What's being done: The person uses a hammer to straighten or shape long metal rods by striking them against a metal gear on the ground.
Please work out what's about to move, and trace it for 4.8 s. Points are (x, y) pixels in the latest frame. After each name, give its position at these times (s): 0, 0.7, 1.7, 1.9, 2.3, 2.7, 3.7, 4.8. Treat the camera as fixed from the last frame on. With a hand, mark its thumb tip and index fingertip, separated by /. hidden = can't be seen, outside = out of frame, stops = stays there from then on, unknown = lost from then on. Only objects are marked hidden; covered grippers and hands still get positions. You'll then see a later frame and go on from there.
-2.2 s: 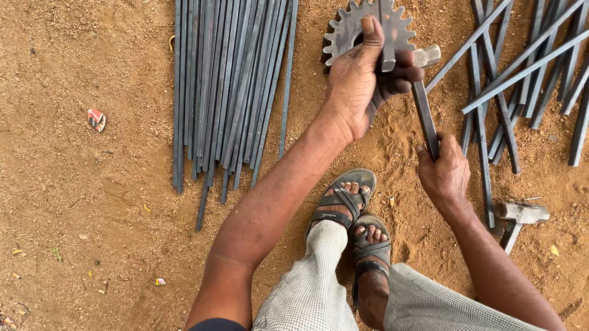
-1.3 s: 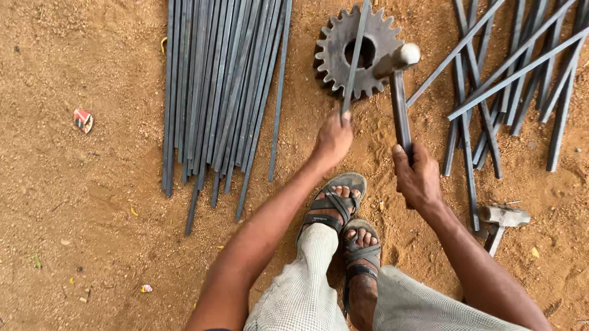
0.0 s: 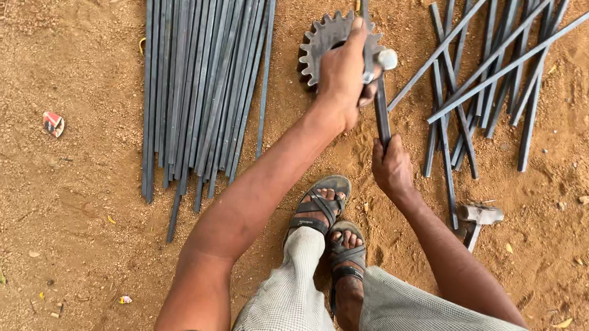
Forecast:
hammer with dark metal handle: (382, 109) (382, 108) (373, 73) (402, 73) (390, 98) (388, 101) (384, 100) (370, 116)
square steel rod: (366, 28) (360, 46) (320, 96) (325, 96) (328, 85) (366, 37) (354, 59) (329, 63)
left hand: (361, 24)/(375, 57) (353, 28)/(372, 41) (297, 168)/(287, 149) (295, 175)/(288, 155) (301, 161)/(300, 152) (357, 63)/(378, 70) (342, 81)/(360, 80) (303, 150)/(307, 143)
right hand: (380, 141)/(384, 149) (380, 143)/(386, 149) (376, 118)/(383, 129) (391, 116)/(395, 118) (391, 133)/(394, 141) (388, 134)/(393, 143) (382, 135)/(390, 144) (377, 146)/(381, 156)

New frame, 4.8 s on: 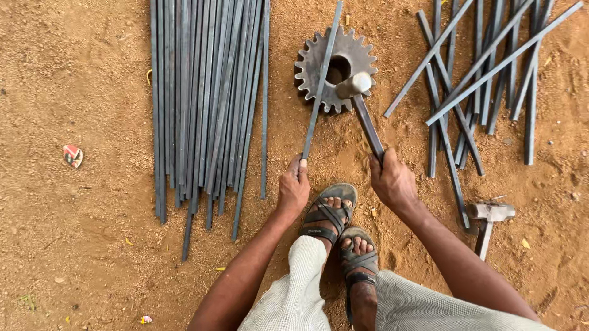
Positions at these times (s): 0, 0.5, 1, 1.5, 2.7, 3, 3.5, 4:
square steel rod: (322, 81) (339, 54) (338, 57) (328, 69) (323, 50) (341, 50) (359, 32) (356, 39)
left hand: (305, 166)/(308, 158) (333, 80)/(358, 75) (328, 61)/(355, 60) (326, 99)/(338, 103) (328, 82)/(336, 97) (333, 73)/(348, 82) (350, 37)/(378, 49) (348, 36)/(372, 48)

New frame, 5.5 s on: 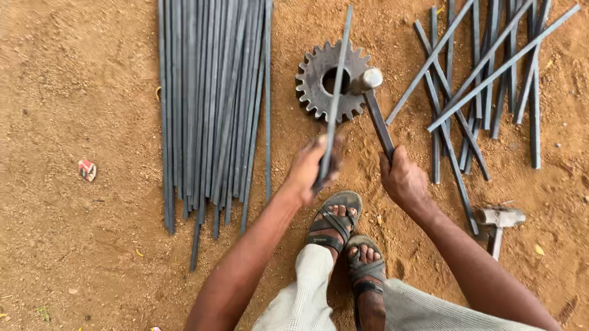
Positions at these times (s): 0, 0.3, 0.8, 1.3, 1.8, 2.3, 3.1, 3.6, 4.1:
hammer with dark metal handle: (379, 123) (381, 133) (380, 132) (377, 127) (415, 101) (370, 120) (384, 131) (384, 130) (384, 125)
square steel rod: (338, 87) (350, 64) (353, 66) (342, 81) (330, 97) (323, 91) (341, 67) (341, 73) (340, 73)
left hand: (321, 140)/(340, 144) (341, 74)/(369, 73) (340, 65)/(366, 69) (332, 92)/(353, 93) (307, 178)/(300, 164) (307, 175)/(302, 164) (325, 66)/(355, 62) stops
right hand: (385, 156)/(391, 164) (383, 154)/(389, 162) (382, 157)/(391, 163) (375, 163)/(386, 168) (403, 152)/(406, 151) (377, 158)/(383, 165) (386, 160)/(393, 164) stops

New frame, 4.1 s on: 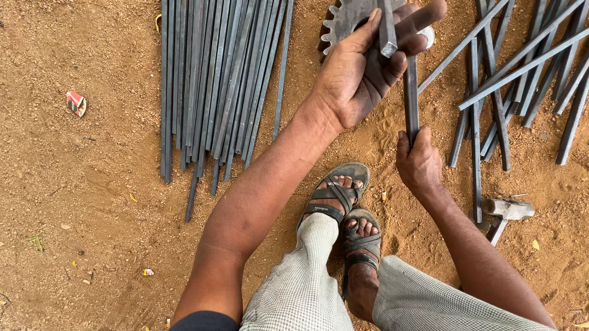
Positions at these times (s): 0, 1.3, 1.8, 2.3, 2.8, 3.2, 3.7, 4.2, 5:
hammer with dark metal handle: (411, 97) (400, 71) (408, 95) (411, 104) (412, 105) (411, 97) (458, 59) (425, 81) (413, 100)
square steel rod: (387, 23) (364, 50) (388, 44) (405, 16) (396, 22) (374, 40) (358, 77) (356, 84) (407, 18)
left hand: (370, 14)/(411, 8) (335, 125)/(338, 125) (355, 89)/(382, 94) (379, 8)/(418, 16) (381, 8)/(423, 10) (351, 109)/(359, 119) (322, 160)/(320, 185) (321, 166)/(324, 187) (387, 2)/(412, 41)
right hand: (403, 136)/(413, 141) (396, 118)/(403, 128) (403, 135)/(409, 143) (406, 134)/(412, 142) (405, 135)/(414, 140) (405, 136)/(413, 142) (430, 118)/(437, 125) (415, 123)/(420, 132) (406, 131)/(413, 138)

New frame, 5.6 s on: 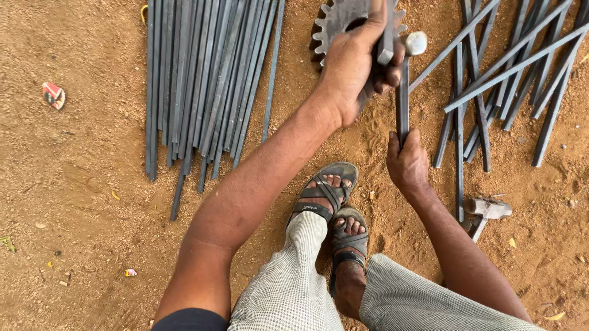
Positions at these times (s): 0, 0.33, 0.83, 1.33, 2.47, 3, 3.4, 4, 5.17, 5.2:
hammer with dark metal handle: (402, 99) (403, 95) (412, 95) (425, 157) (437, 207) (437, 207) (437, 207) (437, 207) (439, 122) (439, 113)
square steel rod: (387, 28) (336, 20) (297, 9) (306, 17) stops
square steel rod: (454, 44) (454, 44) (454, 44) (454, 44) (454, 44) (454, 44) (454, 44) (454, 44) (373, 24) (372, 26)
left hand: (377, 12)/(394, 50) (313, 77)/(315, 67) (300, 92)/(273, 48) (413, 111)/(410, 57) unknown
right hand: (395, 131)/(401, 139) (394, 133)/(401, 140) (398, 124)/(403, 131) (419, 154)/(428, 159) outside outside outside (446, 260)/(466, 262) (397, 147)/(394, 159) (396, 139)/(392, 154)

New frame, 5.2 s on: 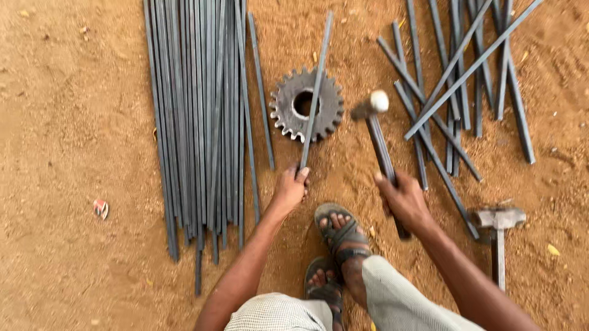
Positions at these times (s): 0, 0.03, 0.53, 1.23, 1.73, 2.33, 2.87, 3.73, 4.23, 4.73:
hammer with dark metal handle: (380, 152) (375, 145) (349, 134) (349, 142) (350, 144) (351, 146) (347, 148) (347, 142) (346, 138) (346, 116)
square steel rod: (317, 92) (317, 93) (320, 104) (312, 78) (313, 81) (313, 82) (309, 85) (306, 95) (309, 119) (308, 137)
left hand: (307, 166)/(310, 170) (306, 173)/(311, 174) (319, 171)/(329, 173) (309, 91)/(330, 97) (305, 85)/(328, 90) (306, 85)/(329, 79) (301, 83)/(329, 79) (305, 105)/(324, 101) (300, 184)/(313, 182) (308, 202)/(315, 222)
right hand: (380, 178)/(385, 190) (376, 172)/(381, 186) (362, 158)/(371, 163) (367, 158)/(377, 164) (368, 160)/(380, 166) (368, 161)/(380, 165) (364, 170)/(376, 169) (368, 169)/(379, 167) (366, 168)/(373, 168) (375, 157)/(378, 154)

